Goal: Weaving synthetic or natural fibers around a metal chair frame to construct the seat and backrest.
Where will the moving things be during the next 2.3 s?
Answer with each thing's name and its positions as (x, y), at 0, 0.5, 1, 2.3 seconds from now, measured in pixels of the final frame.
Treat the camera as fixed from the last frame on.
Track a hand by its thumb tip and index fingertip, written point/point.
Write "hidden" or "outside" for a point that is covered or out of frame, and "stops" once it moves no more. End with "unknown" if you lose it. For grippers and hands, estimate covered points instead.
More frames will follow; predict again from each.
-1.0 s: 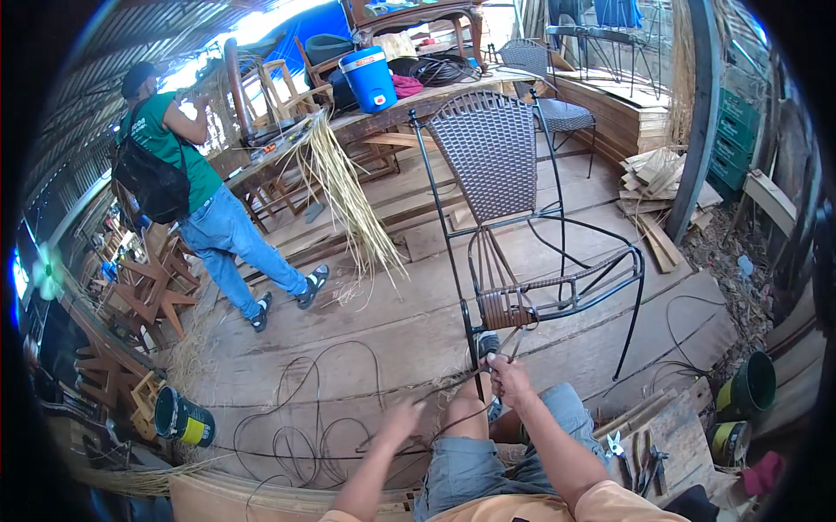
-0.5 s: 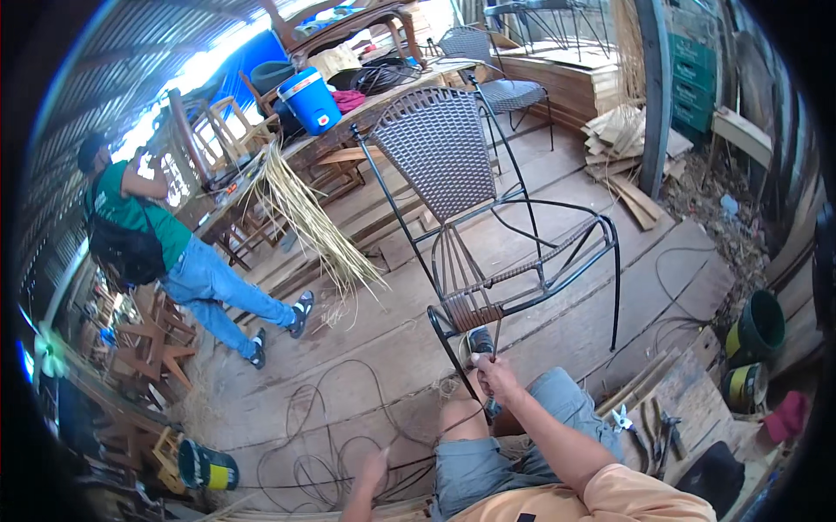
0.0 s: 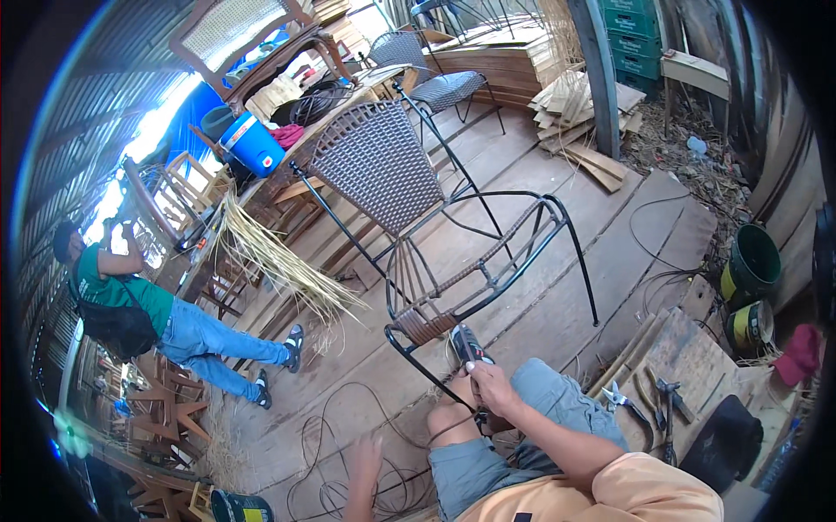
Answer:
long brown weaving strand: (451, 425) (468, 405) (465, 338) (413, 283)
left hand: (379, 444)/(370, 440) (439, 297)/(437, 289) (458, 308)/(449, 307) (429, 297)/(431, 276)
right hand: (471, 363)/(462, 378) (479, 378)/(469, 368) (467, 346)/(459, 356) (370, 237)/(378, 252)

